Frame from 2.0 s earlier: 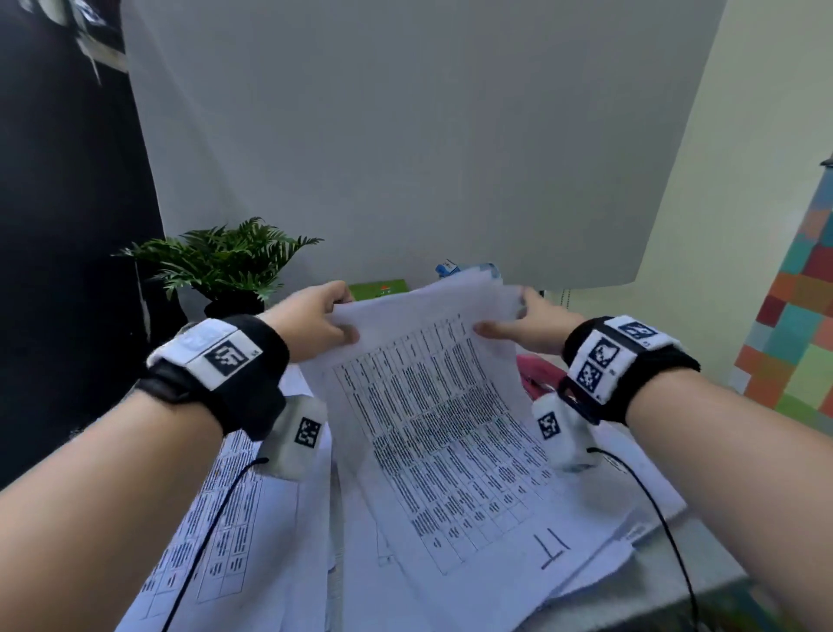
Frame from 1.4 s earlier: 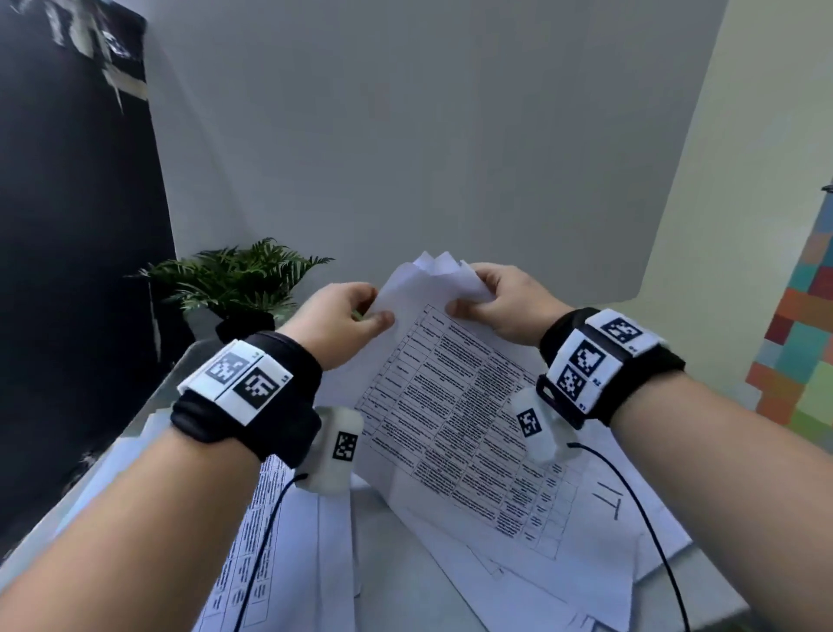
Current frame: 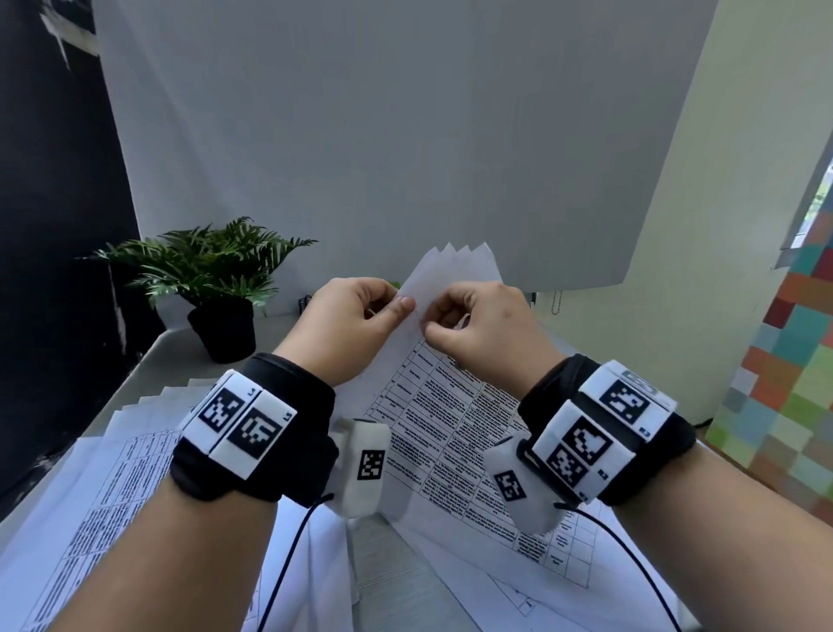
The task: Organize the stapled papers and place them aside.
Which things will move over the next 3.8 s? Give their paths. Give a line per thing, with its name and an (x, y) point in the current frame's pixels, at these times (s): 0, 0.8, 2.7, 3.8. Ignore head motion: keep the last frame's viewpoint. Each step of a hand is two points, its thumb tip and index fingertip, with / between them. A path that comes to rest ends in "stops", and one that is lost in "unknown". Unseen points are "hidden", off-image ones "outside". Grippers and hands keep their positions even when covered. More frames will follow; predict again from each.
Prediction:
stack of printed papers marked IT: (462, 443) (458, 436) (441, 423) (454, 425)
left hand: (411, 295)/(404, 316) (407, 296)/(396, 320) (357, 315)/(347, 315) (401, 296)/(407, 301)
right hand: (426, 321)/(426, 323) (417, 319)/(423, 321) (753, 373)/(728, 372) (417, 314)/(424, 329)

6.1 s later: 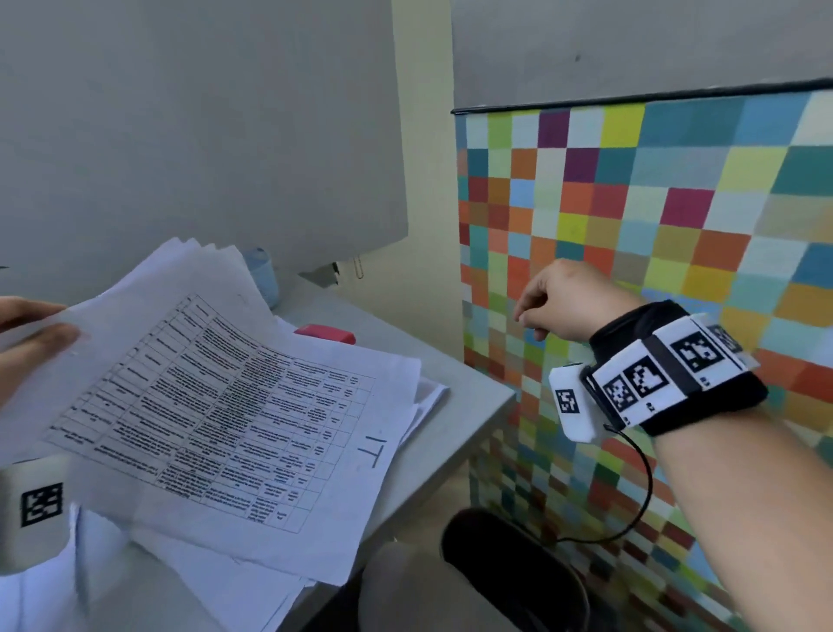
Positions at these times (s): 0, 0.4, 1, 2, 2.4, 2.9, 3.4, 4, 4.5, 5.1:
stack of printed papers marked IT: hidden (210, 398) (88, 248) (105, 270) (28, 280) (52, 287) (83, 312) (76, 303) (98, 347) (118, 354)
right hand: (527, 312)/(518, 324) (421, 297)/(416, 300) (186, 201)/(211, 187) (203, 208)/(217, 198) (125, 178)/(134, 39) (176, 186)/(225, 170) (233, 210)/(233, 224) (288, 196)/(269, 189) (216, 243)/(236, 229) (213, 227)/(245, 228)

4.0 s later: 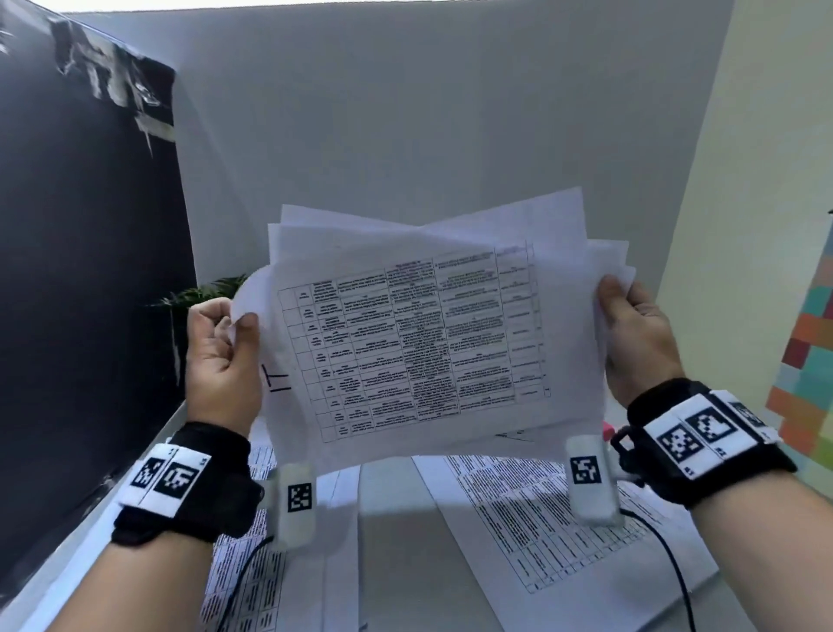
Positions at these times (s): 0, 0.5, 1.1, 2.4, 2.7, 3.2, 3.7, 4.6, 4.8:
stack of printed papers marked IT: (423, 339) (424, 376) (428, 384) (428, 363) (420, 361) (424, 373) (378, 387) (386, 402) (392, 413)
red stapler: (608, 431) (608, 431) (608, 431) (608, 431) (608, 431) (608, 431) (575, 433) (587, 265) (551, 278)
left hand: (253, 312)/(245, 316) (312, 343)/(270, 293) (309, 339)/(287, 330) (313, 355)/(285, 333) (301, 339)/(266, 318) (439, 271)/(441, 269) (422, 294)/(428, 288) (427, 305)/(440, 290) (435, 315)/(452, 302)
right hand: (599, 278)/(581, 270) (535, 314)/(545, 302) (537, 300)/(543, 299) (530, 321)/(541, 317) (526, 307)/(523, 302) (488, 330)/(498, 315) (543, 432)/(554, 397) (606, 208)/(598, 233) (561, 219)/(546, 240)

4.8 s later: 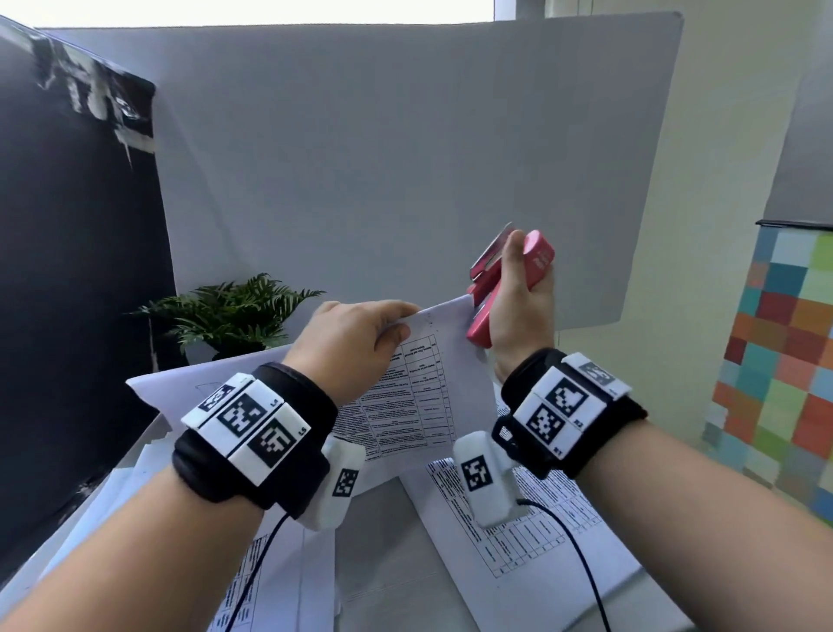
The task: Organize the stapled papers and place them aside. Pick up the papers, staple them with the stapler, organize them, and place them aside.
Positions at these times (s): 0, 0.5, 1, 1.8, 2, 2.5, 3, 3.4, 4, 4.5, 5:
stack of printed papers marked IT: (364, 410) (367, 420) (361, 373) (456, 493) stops
red stapler: (505, 283) (485, 284) (549, 259) (523, 415) (536, 441) (537, 438) (458, 439) (402, 493) (571, 332) (467, 424) (408, 437)
stack of papers with printed tables: (267, 567) (267, 567) (267, 567) (267, 567) (267, 567) (267, 567) (195, 555) (245, 531) (410, 464) (456, 514) (444, 524)
left hand: (404, 318)/(422, 306) (416, 324)/(434, 297) (330, 298)/(317, 305) (279, 392)/(274, 398) (263, 431)/(265, 421) (276, 418)/(271, 404) (273, 403)/(275, 396) (287, 301)/(271, 279) (312, 279)/(314, 254) (377, 420)/(395, 378) (360, 467)/(381, 440)
right hand: (517, 229)/(506, 248) (491, 237)/(475, 266) (578, 214)/(549, 225) (481, 371)/(490, 411) (487, 405)/(512, 444) (492, 395)/(519, 437) (428, 383)/(426, 430) (360, 416)/(362, 472) (508, 296)/(504, 327) (447, 427)/(450, 398) (393, 423)/(402, 414)

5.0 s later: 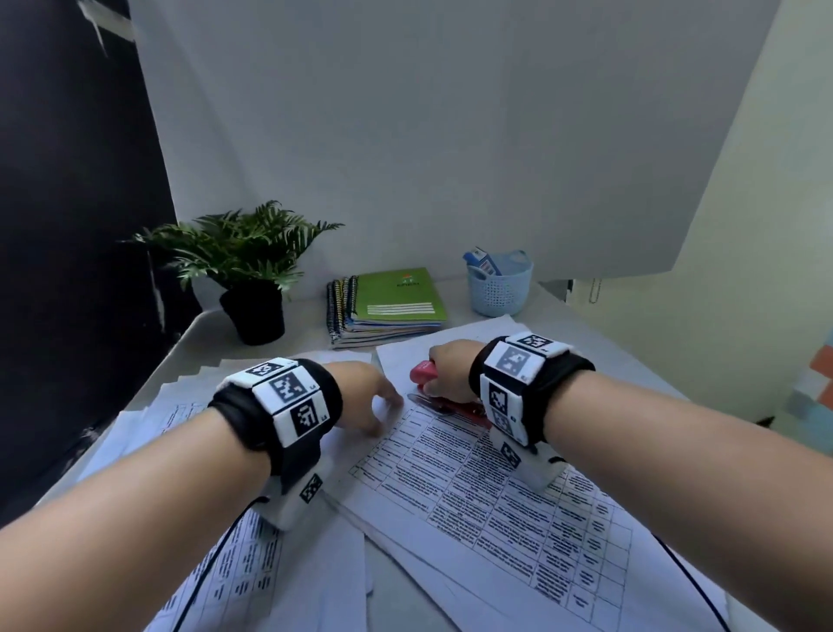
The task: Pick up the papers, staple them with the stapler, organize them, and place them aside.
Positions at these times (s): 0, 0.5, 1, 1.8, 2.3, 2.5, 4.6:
red stapler: (445, 395) (431, 394) (443, 393) (443, 401) (405, 422) (399, 421) (541, 376)
stack of papers with printed tables: (495, 502) (483, 498) (490, 497) (504, 515) (489, 541) (476, 539) (516, 493)
left hand: (387, 424)/(409, 394) (384, 425)/(410, 395) (382, 424)/(413, 401) (347, 457)/(375, 428) (350, 457)/(374, 439) (346, 455)/(371, 441) (372, 433)/(356, 369)
right hand: (425, 376)/(432, 366) (418, 389)/(424, 365) (416, 377)/(431, 354) (422, 398)/(433, 365) (385, 408)/(394, 382) (382, 416)/(389, 388) (498, 336)/(518, 316)

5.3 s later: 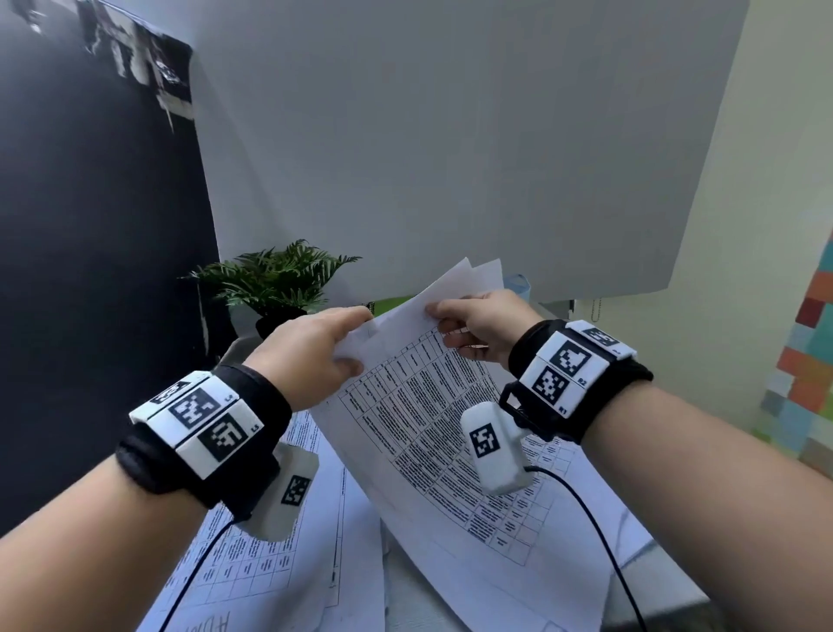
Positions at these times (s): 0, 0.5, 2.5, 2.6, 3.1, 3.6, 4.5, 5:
stack of papers with printed tables: (449, 437) (436, 429) (442, 424) (450, 426) (434, 425) (418, 403) (412, 408) hidden
left hand: (364, 358)/(375, 322) (388, 351)/(367, 310) (384, 319)/(379, 313) (401, 316)/(393, 308) (405, 303)/(405, 306) (390, 298)/(390, 289) (365, 298)/(368, 290) unknown
right hand: (426, 309)/(436, 313) (431, 304)/(433, 312) (773, 414)/(787, 430) (682, 380)/(697, 392) (401, 331)/(409, 345) (388, 312)/(394, 320) (444, 260)/(453, 260) unknown

